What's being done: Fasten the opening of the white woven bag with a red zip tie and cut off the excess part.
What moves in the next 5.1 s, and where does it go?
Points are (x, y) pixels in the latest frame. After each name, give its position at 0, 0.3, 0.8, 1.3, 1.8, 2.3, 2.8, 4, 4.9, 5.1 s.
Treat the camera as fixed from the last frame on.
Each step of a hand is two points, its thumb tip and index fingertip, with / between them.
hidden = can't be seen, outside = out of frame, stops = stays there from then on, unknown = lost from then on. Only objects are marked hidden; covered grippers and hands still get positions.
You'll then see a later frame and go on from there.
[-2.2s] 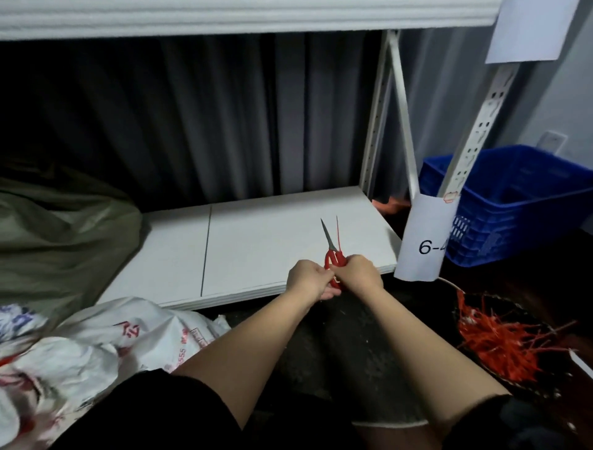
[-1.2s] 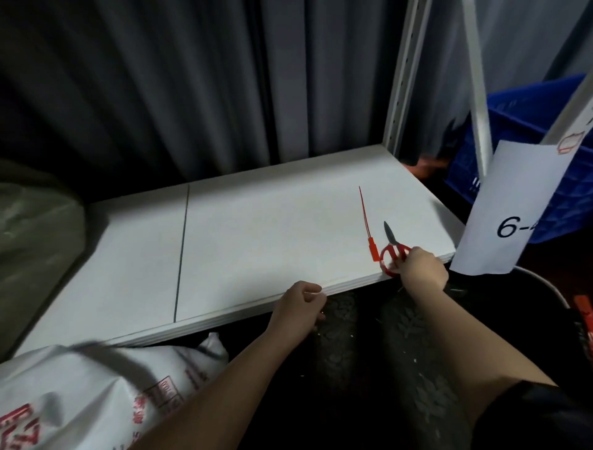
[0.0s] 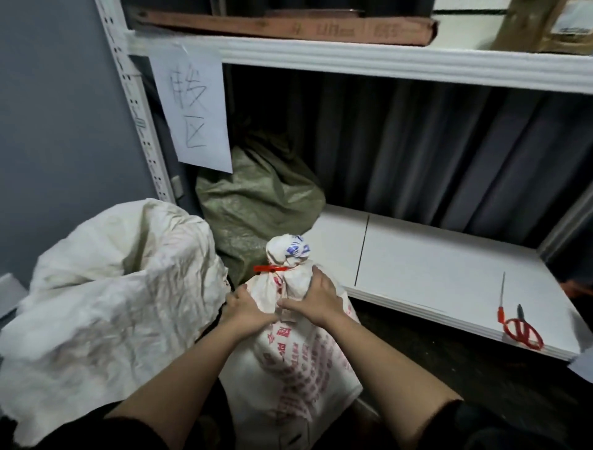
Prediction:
white woven bag with red zip tie: (292, 348) (291, 351) (295, 327) (313, 298) (348, 241) (339, 217) (346, 229) (331, 226) (329, 211) (329, 211)
left hand: (279, 313)/(242, 284) (270, 302)/(264, 300) (259, 271)/(247, 264) (289, 294)/(261, 278) (300, 211)/(304, 214) (312, 193)/(309, 193) (351, 236)/(354, 203) (327, 223)/(317, 207) (326, 233)/(322, 211) (325, 233)/(318, 212)
right hand: (278, 301)/(315, 265) (260, 291)/(306, 266) (287, 237)/(312, 240) (322, 168)/(350, 168) (345, 101)/(367, 79) (346, 136)/(358, 122) (346, 185)/(374, 175) (345, 184)/(344, 172) (334, 214)/(342, 210) (335, 212)/(340, 217)

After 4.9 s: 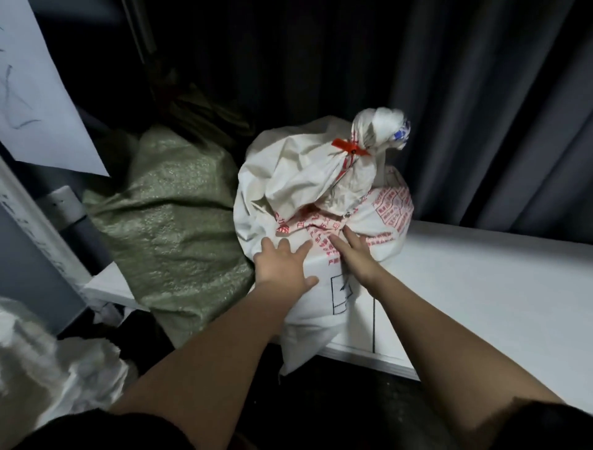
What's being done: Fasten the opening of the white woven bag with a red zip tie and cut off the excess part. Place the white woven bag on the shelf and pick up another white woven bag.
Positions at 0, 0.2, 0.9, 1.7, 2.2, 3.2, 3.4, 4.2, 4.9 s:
white woven bag with red zip tie: (320, 227) (321, 228) (345, 239) stops
white woven bag with red and green print: (51, 376) (51, 376) (51, 376) outside outside outside outside outside outside
left hand: (318, 271)/(308, 230) (317, 271)/(301, 233) (175, 330)/(159, 299) unknown
right hand: (330, 235)/(341, 224) (333, 232)/(340, 235) (271, 337)/(271, 362) unknown

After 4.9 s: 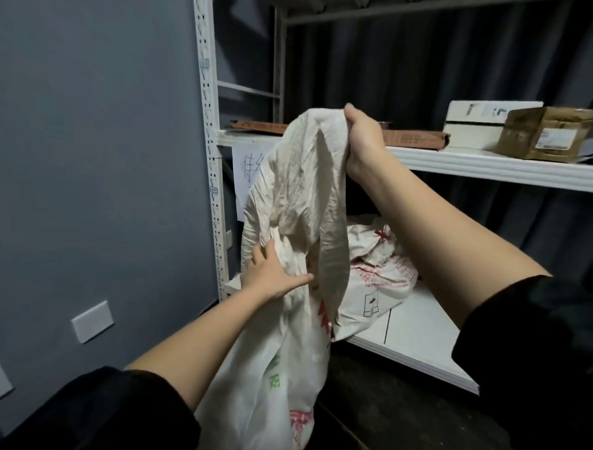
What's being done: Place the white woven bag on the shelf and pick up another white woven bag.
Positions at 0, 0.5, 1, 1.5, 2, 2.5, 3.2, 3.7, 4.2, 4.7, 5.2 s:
white woven bag with red and green print: (287, 306) (292, 293) (300, 275) (285, 257) (273, 270) (265, 261) (256, 247) (249, 260) (248, 266) (287, 243) (289, 256)
left hand: (312, 274)/(272, 238) (261, 237)/(255, 233) (275, 221)/(278, 229) (286, 204)/(271, 197) (242, 208)/(250, 205) (234, 196)/(244, 194) (213, 135)/(221, 138) (196, 168)/(205, 171) (190, 178)/(196, 181) (270, 173)/(257, 160) (300, 243)/(272, 218)
right hand: (342, 108)/(327, 118) (394, 137)/(394, 147) (388, 97)/(393, 114) (301, 57)/(306, 57) (307, 195)/(296, 179) (305, 151)/(298, 152) (309, 105)/(312, 113) (297, 152)/(299, 145) (283, 168)/(288, 176) (324, 76)/(326, 88) (316, 90)/(317, 96)

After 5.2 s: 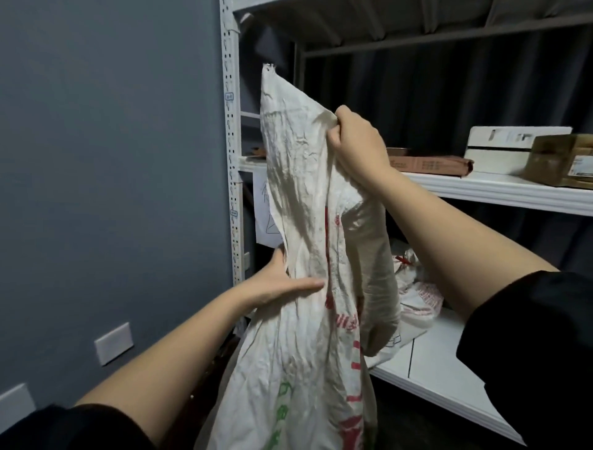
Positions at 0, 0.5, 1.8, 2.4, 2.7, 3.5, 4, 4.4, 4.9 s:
white woven bag with red and green print: (310, 288) (283, 295) (281, 300) (302, 297) (288, 295) (293, 294) (292, 301) (292, 303) (314, 299)
left hand: (322, 275)/(293, 247) (265, 245)/(273, 244) (231, 248)/(229, 250) (304, 259)/(297, 254) (272, 246)/(267, 232) (275, 243)/(278, 249) (278, 250)/(276, 244) (263, 245)/(261, 247) (303, 244)/(308, 239)
right hand: (338, 126)/(339, 131) (317, 208)/(323, 205) (290, 230)/(307, 236) (328, 132)/(324, 136) (322, 184)/(336, 174) (348, 147)/(341, 152) (336, 184)/(340, 182) (352, 262)/(360, 256) (351, 112)/(337, 116)

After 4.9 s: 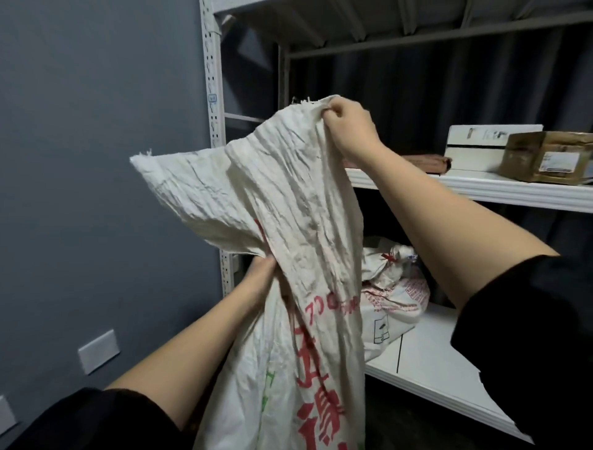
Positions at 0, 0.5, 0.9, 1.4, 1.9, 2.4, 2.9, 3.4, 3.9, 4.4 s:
white woven bag with red and green print: (296, 297) (302, 301) (287, 303) (283, 308) (298, 330) (302, 348) (299, 375) (303, 400) (307, 398) (303, 395)
left hand: (285, 244)/(290, 238) (319, 256)/(315, 263) (282, 242)/(286, 248) (289, 220)/(300, 233) (317, 329)/(295, 290) (304, 308)/(305, 301) (324, 341)/(328, 334) (312, 331)/(310, 298) (329, 309)/(309, 316) (333, 315)/(333, 321)
right hand: (327, 112)/(314, 116) (305, 107)/(299, 104) (311, 224)/(335, 203) (265, 268)/(265, 267) (295, 264)/(293, 270) (305, 266)/(304, 275) (315, 300)/(294, 287) (327, 342)/(319, 320) (329, 301)/(327, 278) (336, 337)/(319, 292)

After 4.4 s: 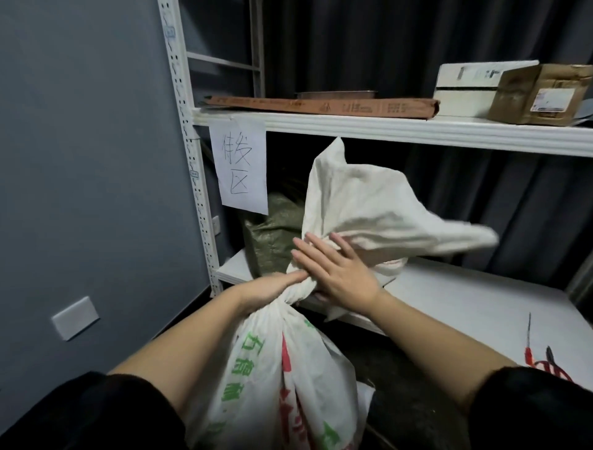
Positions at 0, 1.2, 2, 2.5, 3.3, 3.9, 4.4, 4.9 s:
white woven bag with red and green print: (283, 348) (295, 355) (287, 361) (301, 367) (315, 347) stops
left hand: (311, 270)/(313, 276) (299, 270)/(291, 281) (322, 309)/(310, 301) (296, 293)/(288, 284) (317, 269)/(319, 264) (306, 261)/(312, 260) (320, 266)/(325, 271) (349, 278)/(322, 253)
right hand: (315, 291)/(297, 247) (308, 266)/(301, 244) (332, 291)/(322, 262) (331, 291)/(328, 276) (317, 274)/(326, 260) (330, 298)/(322, 268) (297, 318)/(326, 278) (318, 281)/(332, 257)

